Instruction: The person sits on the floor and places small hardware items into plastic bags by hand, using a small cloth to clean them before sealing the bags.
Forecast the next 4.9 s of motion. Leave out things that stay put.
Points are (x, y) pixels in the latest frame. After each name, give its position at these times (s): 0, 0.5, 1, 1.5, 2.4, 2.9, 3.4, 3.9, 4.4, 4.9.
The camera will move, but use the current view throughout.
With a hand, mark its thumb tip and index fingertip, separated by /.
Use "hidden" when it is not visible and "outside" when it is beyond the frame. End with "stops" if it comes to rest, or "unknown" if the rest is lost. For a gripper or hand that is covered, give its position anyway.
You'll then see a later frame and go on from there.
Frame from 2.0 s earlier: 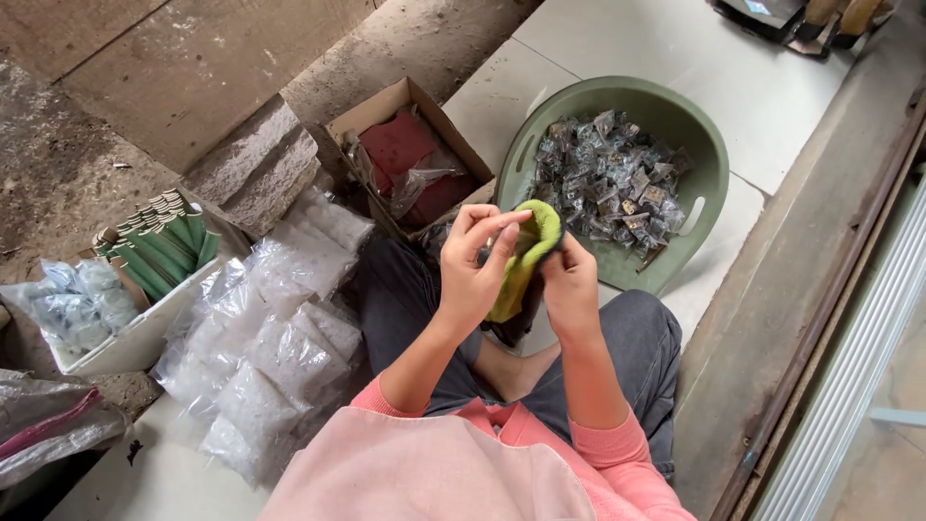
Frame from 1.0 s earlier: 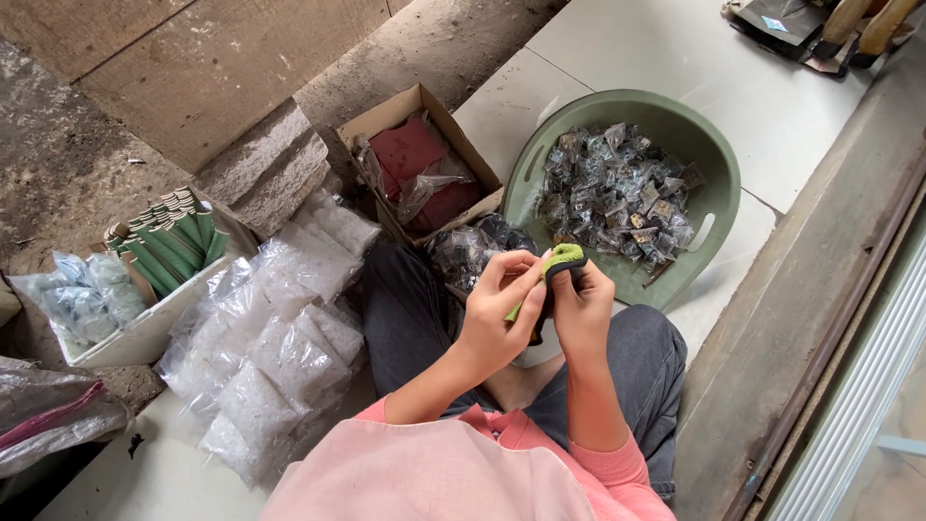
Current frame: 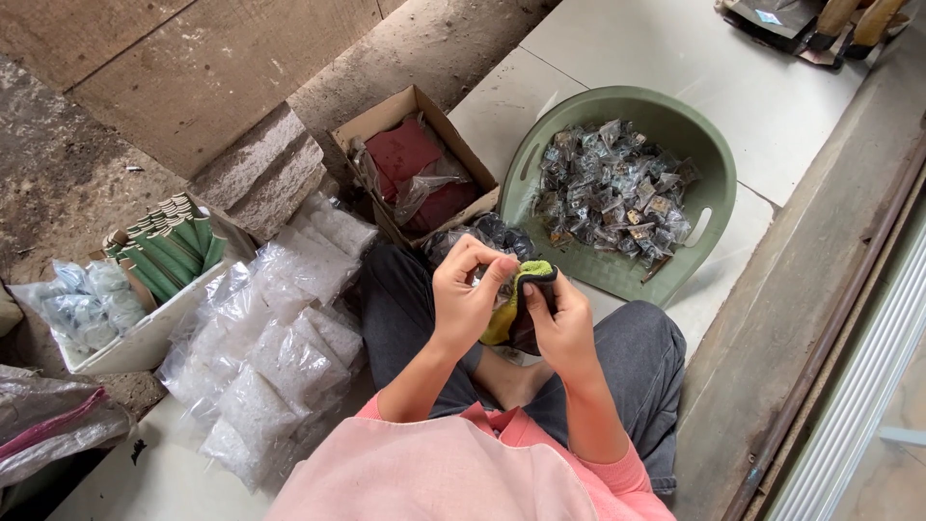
lime green and black cloth: (521, 304) (562, 293) (498, 300) (550, 286) (521, 277) (555, 256) (536, 264) (550, 282) (525, 269) (532, 261)
small clear bag of hardware: (505, 284) (501, 274) (517, 266) (508, 246) (502, 260) (507, 272) (508, 253) (489, 247) (494, 263) (507, 265)
left hand: (512, 259)/(515, 263) (476, 242)/(494, 265) (531, 221)/(548, 251) (488, 232)/(528, 192) (487, 260)/(506, 203) (491, 256)/(550, 247) (517, 247)/(511, 212) (464, 237)/(494, 188) (473, 253)/(499, 197) (495, 260)/(528, 206)
right hand: (532, 283)/(520, 287) (568, 272)/(562, 280) (515, 286)/(523, 252) (594, 263)/(570, 244) (548, 283)/(536, 248) (586, 259)/(570, 257) (516, 274)/(532, 285) (558, 306)/(570, 278) (525, 300)/(506, 283) (525, 300)/(514, 266)

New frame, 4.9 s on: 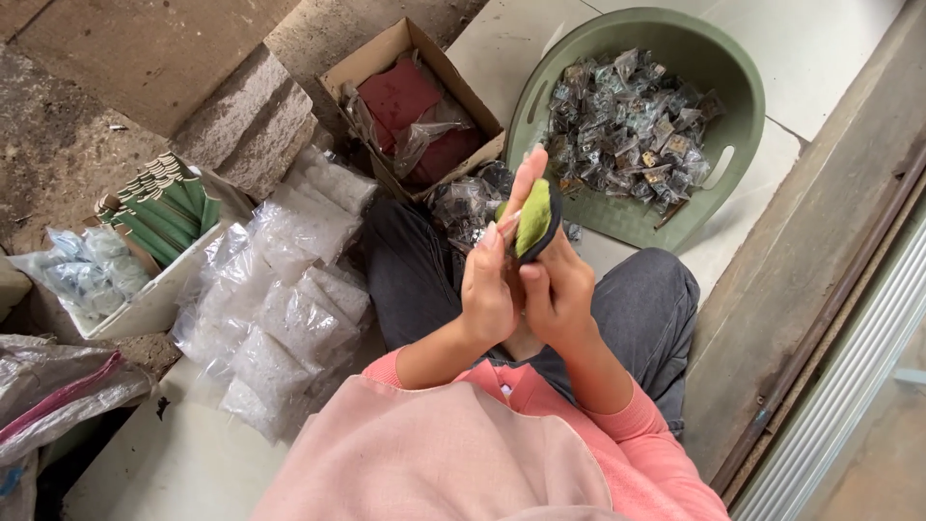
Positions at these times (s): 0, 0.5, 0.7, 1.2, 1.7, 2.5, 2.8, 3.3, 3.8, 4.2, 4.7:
lime green and black cloth: (535, 221) (529, 238) (542, 250) (518, 259) (472, 259) (530, 276) (530, 276) (530, 276) (530, 276) (502, 256) (555, 240)
small clear bag of hardware: (506, 229) (515, 218) (533, 232) (528, 220) (466, 216) hidden hidden hidden hidden hidden hidden
small clear bag of hardware: hidden hidden hidden hidden hidden hidden hidden (626, 180) (512, 210) (470, 229) (516, 190)
left hand: (492, 225)/(529, 159) (494, 209)/(546, 154) (520, 218)/(577, 184) (510, 214)/(520, 190) (463, 222)/(461, 225) (536, 191)/(533, 171) (621, 171)/(624, 164) (619, 180)/(615, 177) (503, 211)/(498, 204) (466, 219)/(468, 228) (508, 176)/(509, 173)
right hand: (528, 265)/(515, 226) (521, 265)/(522, 251) (548, 256)/(558, 231) (535, 238)/(532, 249) (485, 231)/(482, 236) (577, 227)/(578, 226) (641, 204)/(643, 202) (638, 177)/(636, 178) (531, 198)/(530, 196) (504, 228)/(504, 234) (583, 241)/(571, 218)

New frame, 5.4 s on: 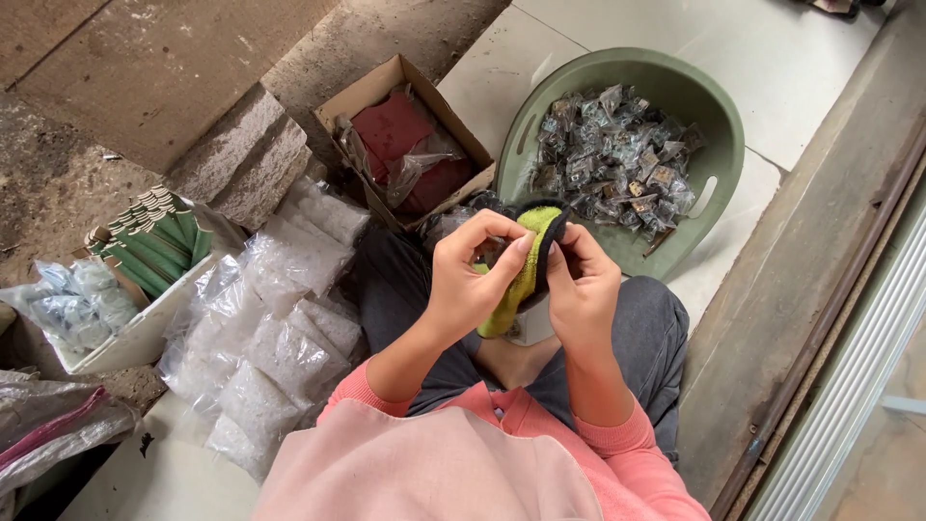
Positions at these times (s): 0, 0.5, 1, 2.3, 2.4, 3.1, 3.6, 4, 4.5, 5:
lime green and black cloth: (527, 263) (521, 273) (526, 277) (522, 294) (525, 290) (498, 329) (532, 283) (534, 292) (531, 269) (548, 276)
small clear bag of hardware: (495, 249) hidden hidden (499, 279) (505, 276) (520, 304) (525, 263) (521, 261) (515, 257) (530, 245)
left hand: (527, 239)/(529, 240) (526, 255)/(526, 252) (532, 262)/(519, 248) (506, 254)/(507, 264) (511, 254)/(512, 262) (539, 270)/(542, 279) (513, 261)/(553, 229) (518, 262)/(561, 237) (494, 246)/(541, 208) (536, 254)/(536, 239)
right hand: (544, 239)/(540, 254) (540, 253)/(542, 265) (536, 260)/(533, 273) (532, 281)/(536, 297) (538, 282)/(540, 293) (520, 307)/(509, 286) (536, 268)/(523, 282) (553, 264)/(538, 280) (527, 276)/(521, 264) (573, 245)/(565, 262)

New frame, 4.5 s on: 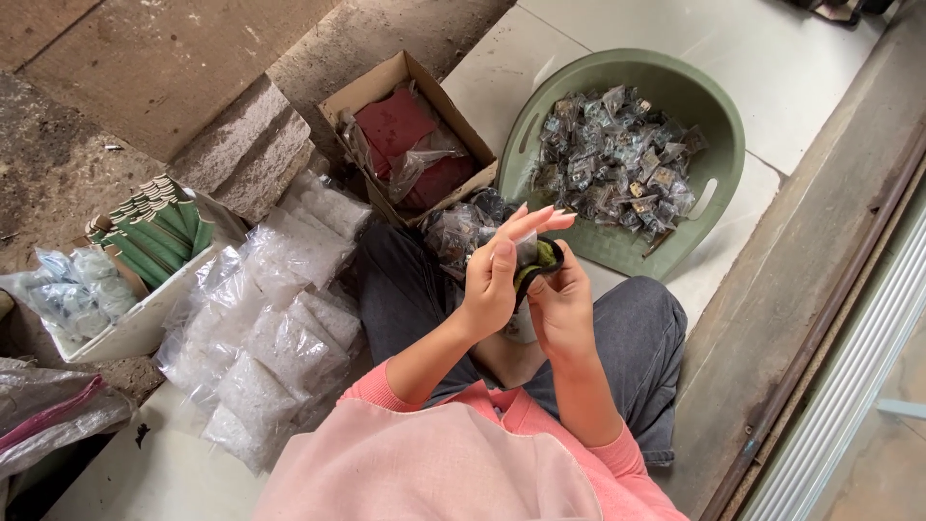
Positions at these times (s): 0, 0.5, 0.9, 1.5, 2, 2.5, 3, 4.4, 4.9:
lime green and black cloth: (537, 263) (554, 271) (544, 241) (537, 260) (523, 226) (502, 289) (498, 296) stops
small clear bag of hardware: (525, 249) (540, 237) (519, 227) (502, 224) (488, 217) (478, 212) (470, 207) hidden hidden
small clear bag of hardware: hidden hidden hidden hidden hidden hidden hidden (609, 211) (564, 191)
left hand: (505, 236)/(552, 200) (546, 247)/(546, 231) (538, 229)/(528, 243) (486, 221)/(510, 209) (513, 230)/(534, 226) (471, 199)/(485, 191) (458, 202)/(451, 201) (603, 211)/(619, 194) (559, 208)/(561, 173)
right hand: (535, 269)/(528, 257) (581, 239)/(573, 256) (543, 244)/(543, 234) (581, 251)/(558, 230) (520, 240)/(540, 208) (543, 224)/(531, 237) (469, 219)/(471, 214) (616, 208)/(613, 212) (574, 190)/(568, 183)

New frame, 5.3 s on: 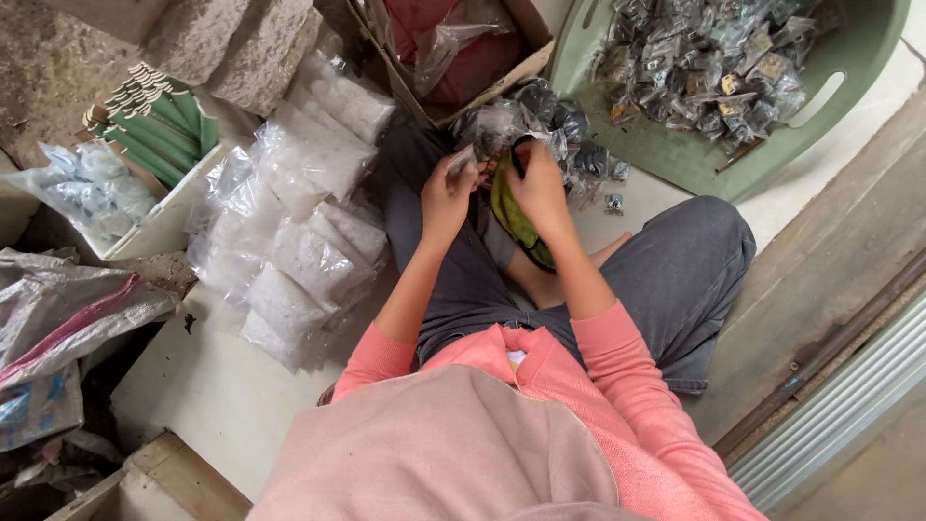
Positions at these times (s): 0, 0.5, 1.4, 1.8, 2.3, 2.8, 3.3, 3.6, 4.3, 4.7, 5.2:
lime green and black cloth: (515, 211) (520, 215) (587, 238) (563, 246) (550, 270) (568, 261) (582, 226) (579, 246) (565, 245) (571, 256) (531, 260)
small clear bag of hardware: (464, 164) (468, 164) (536, 302) hidden hidden hidden hidden hidden hidden (477, 294) (545, 321)
left hand: (475, 166)/(470, 150) (456, 160)/(479, 147) (534, 285)/(529, 282) (554, 296)/(549, 300) (542, 292)/(536, 300) (545, 327)/(558, 322) (560, 305)/(568, 266) (574, 309)/(576, 271) (560, 280)/(559, 279) (449, 267)/(469, 256) (579, 290)/(579, 292)
right hand: (503, 167)/(519, 153) (549, 209)/(536, 195) (650, 243)/(635, 196) (550, 269)/(548, 231) (558, 292)/(551, 312) (591, 275)/(562, 300) (573, 254)/(591, 246) (595, 262)/(601, 247) (587, 275)/(594, 275) (598, 302)/(660, 283) (532, 263)/(542, 238)

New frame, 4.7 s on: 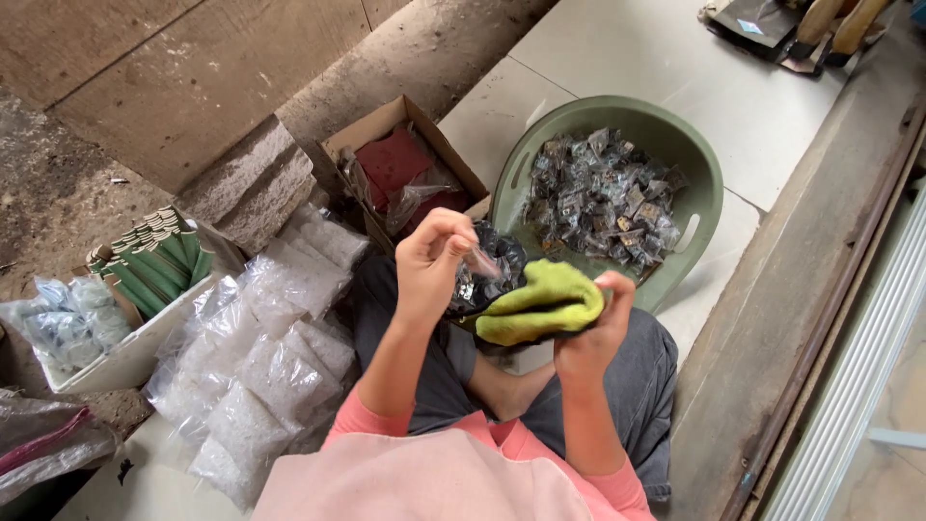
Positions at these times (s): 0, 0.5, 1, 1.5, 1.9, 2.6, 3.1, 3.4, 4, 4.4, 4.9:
lime green and black cloth: (538, 304) (509, 322) (542, 282) (551, 276) (528, 277) (536, 274) (561, 278) (512, 252) (522, 299) (532, 283) (473, 296)
small clear bag of hardware: (482, 263) (526, 289) (534, 266) (532, 267) (521, 269) (526, 261) (496, 242) (504, 250) (521, 265) (509, 261) (443, 256)
left hand: (466, 236)/(476, 242) (545, 256)/(545, 268) (519, 261)/(546, 221) (541, 274)/(567, 243) (503, 250)/(540, 230) (519, 264)/(534, 222) (481, 241)/(504, 195) (499, 249)/(524, 204) (509, 252)/(547, 230) (533, 277)/(517, 250) (445, 265)/(432, 261)
right hand: (560, 300)/(599, 288) (511, 295)/(516, 282) (541, 277)/(526, 285) (547, 275)/(536, 276) (526, 289)/(518, 266) (521, 278)/(526, 278) (578, 295)/(581, 274) (523, 275)/(518, 241) (525, 282)/(529, 288) (542, 265)/(539, 277) (482, 290)/(487, 272)

